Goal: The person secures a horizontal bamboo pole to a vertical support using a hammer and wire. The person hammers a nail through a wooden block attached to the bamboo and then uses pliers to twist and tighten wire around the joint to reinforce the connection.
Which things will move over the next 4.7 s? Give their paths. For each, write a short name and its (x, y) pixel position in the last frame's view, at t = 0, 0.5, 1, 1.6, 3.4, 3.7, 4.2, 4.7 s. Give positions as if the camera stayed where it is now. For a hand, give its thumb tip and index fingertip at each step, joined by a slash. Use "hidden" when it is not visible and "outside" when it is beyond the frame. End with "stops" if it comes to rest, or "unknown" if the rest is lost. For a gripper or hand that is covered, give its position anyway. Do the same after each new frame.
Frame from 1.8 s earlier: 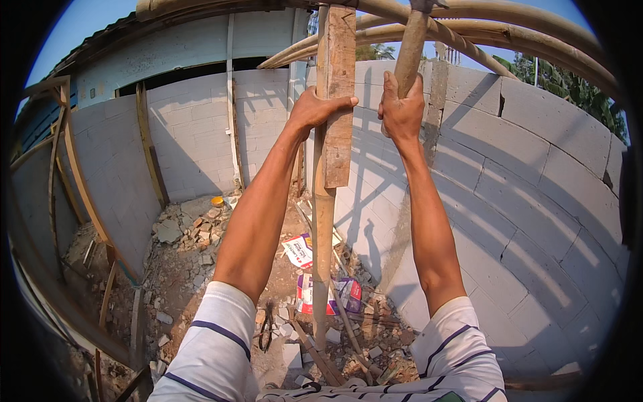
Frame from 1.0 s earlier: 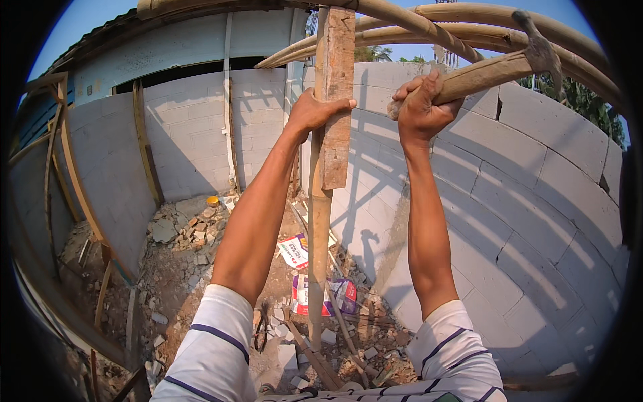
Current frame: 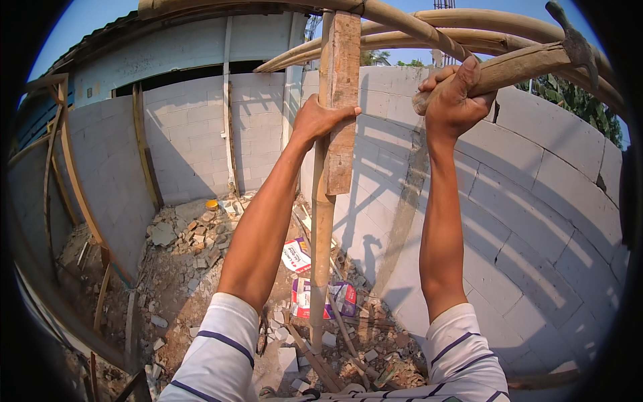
claw hammer with wooden handle: (510, 69) (403, 208) (335, 253) (361, 309) (339, 401) (356, 379) (321, 388) (322, 350)
left hand: (357, 114)/(334, 105) (355, 114)/(331, 106) (361, 113)/(332, 105) (366, 126)/(347, 113) (348, 141)/(352, 140) (351, 135)/(363, 134) (365, 134)/(378, 131) (305, 278)/(304, 282)
right hand: (434, 66)/(428, 73) (380, 230)/(386, 234) (322, 265)/(329, 262) (346, 321)/(350, 324) (318, 396)/outside (333, 381)/(331, 389) (295, 379)/(299, 388) (284, 340)/(293, 346)

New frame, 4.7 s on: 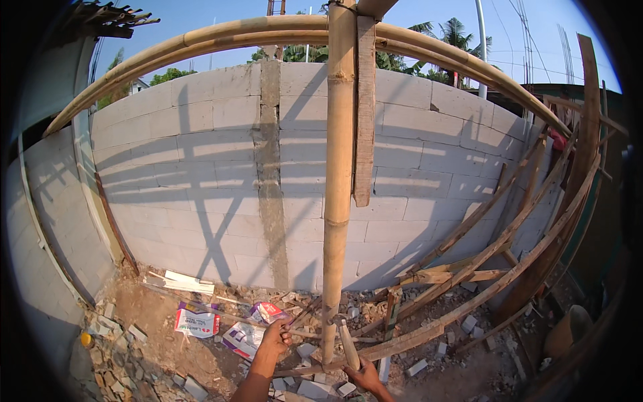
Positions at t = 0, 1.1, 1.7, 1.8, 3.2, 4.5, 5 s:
claw hammer with wooden handle: (349, 347) (330, 400) (333, 397) (325, 394) (328, 382) stops
left hand: (286, 319)/(289, 323) outside outside outside outside outside outside
right hand: (343, 366)/(348, 363) outside (337, 401)/(338, 395) (330, 399)/(325, 394) outside outside outside

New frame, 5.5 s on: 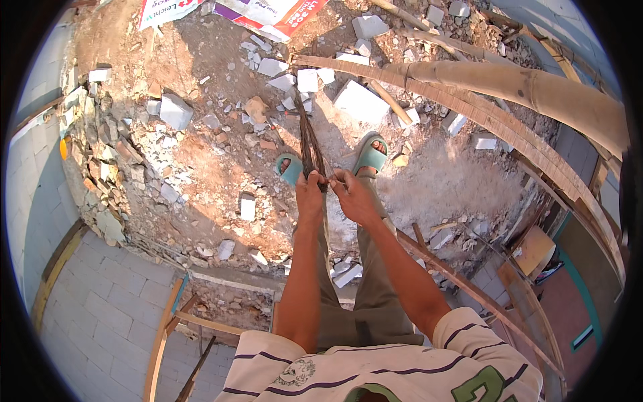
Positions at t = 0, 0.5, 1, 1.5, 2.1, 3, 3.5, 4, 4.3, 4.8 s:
looped bundle of dark tie wire: (309, 143) (293, 129) (193, 83) (217, 58) stops
single thin strand of tie wire: hidden hidden (440, 120) (525, 365) hidden hidden hidden hidden hidden hidden
left hand: (314, 169)/(318, 168) (288, 159)/(287, 164) (208, 127)/(186, 120) (496, 328)/(539, 327) unknown
right hand: (332, 182)/(334, 182) (303, 168)/(302, 162) (461, 99)/(437, 108) outside/(545, 382) unknown

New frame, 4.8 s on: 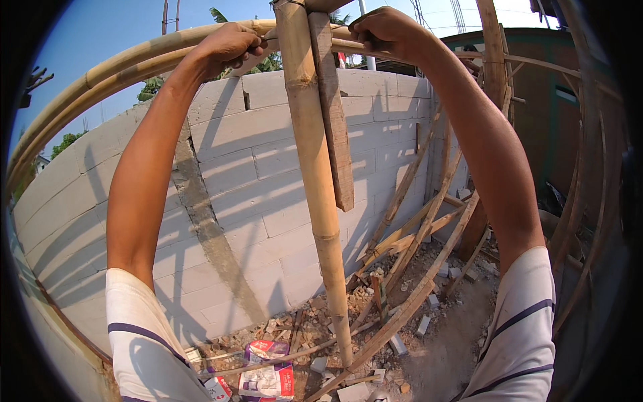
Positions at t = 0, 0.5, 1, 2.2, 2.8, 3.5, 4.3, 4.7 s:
single thin strand of tie wire: (313, 31) (311, 46) (322, 42) (287, 44) (303, 43) (277, 23) (291, 25) (289, 30)
left hand: (262, 40)/(264, 49) (300, 28)/(307, 35) (313, 30)/(321, 28) (283, 25)/(284, 35) (278, 8)/(287, 22) (257, 6)/(271, 14) (302, 27)/(283, 27) (271, 53)/(262, 46)
right hand: (357, 25)/(351, 32) (330, 27)/(331, 38) (309, 19)/(321, 33) (315, 27)/(316, 31) (316, 37)/(304, 39) (301, 0)/(283, 22) (297, 28)/(285, 28) (298, 27)/(288, 37)

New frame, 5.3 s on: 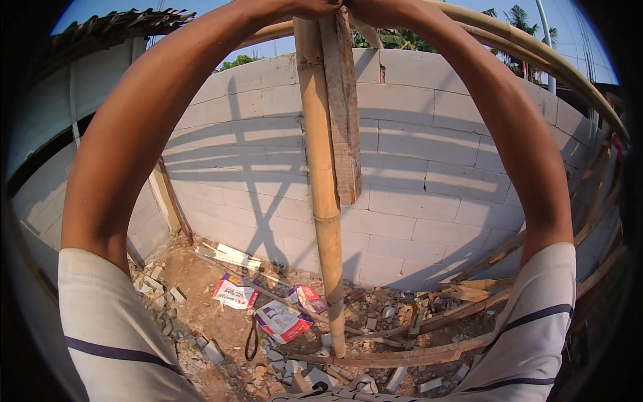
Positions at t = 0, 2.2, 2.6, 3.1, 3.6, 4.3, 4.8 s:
left hand: outside (213, 180)/(212, 177) (237, 337)/(238, 339) outside (263, 392)/(265, 393) outside (273, 395)/(272, 395)
right hand: outside/(320, 2) (409, 354)/(409, 349) outside outside outside (470, 393)/(471, 395) outside

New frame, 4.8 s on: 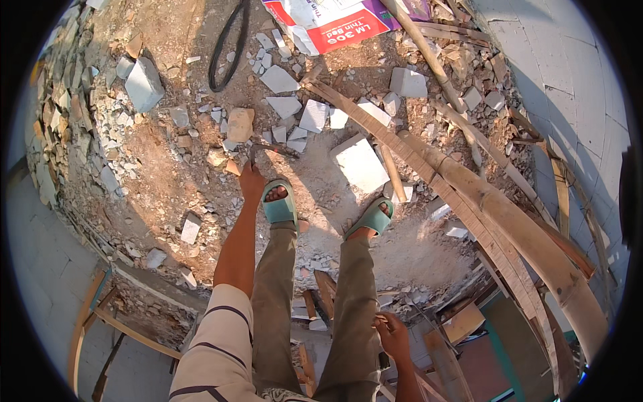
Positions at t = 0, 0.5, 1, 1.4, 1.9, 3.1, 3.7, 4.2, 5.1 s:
metal pincer pliers: (263, 150) (407, 315) hidden hidden hidden hidden hidden hidden hidden
left hand: (256, 164)/(253, 162) (374, 314)/(396, 293) unknown
right hand: (377, 322)/(378, 316) (441, 350)/(462, 322) unknown

